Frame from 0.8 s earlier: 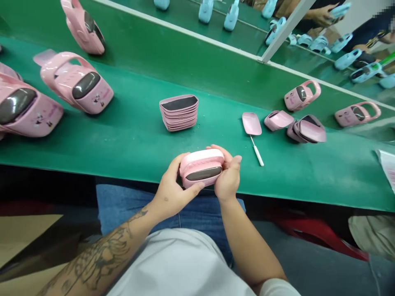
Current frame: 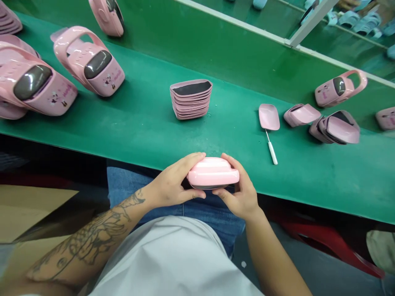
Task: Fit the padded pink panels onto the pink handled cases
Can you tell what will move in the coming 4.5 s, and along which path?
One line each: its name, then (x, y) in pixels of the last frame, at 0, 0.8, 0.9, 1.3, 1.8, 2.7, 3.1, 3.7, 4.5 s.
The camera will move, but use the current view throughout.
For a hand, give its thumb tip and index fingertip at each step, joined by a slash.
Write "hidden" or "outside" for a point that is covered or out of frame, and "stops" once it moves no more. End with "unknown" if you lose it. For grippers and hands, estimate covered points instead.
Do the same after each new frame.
pink handled case with dark window: (213, 173) (228, 161) (224, 164) (204, 161) (194, 166) (200, 161) (197, 169) (200, 166) (197, 156)
left hand: (205, 199)/(206, 155) (218, 195)/(208, 138) (219, 195)/(209, 143) (201, 190)/(199, 139) (201, 195)/(199, 144) (186, 183)/(172, 130) (200, 186)/(200, 149) (204, 182)/(204, 146) (198, 178)/(202, 146)
right hand: (211, 191)/(227, 158) (240, 177)/(226, 151) (237, 182)/(223, 155) (212, 184)/(227, 141) (195, 180)/(188, 147) (197, 184)/(217, 144) (196, 193)/(204, 149) (199, 189)/(206, 143) (197, 171)/(196, 138)

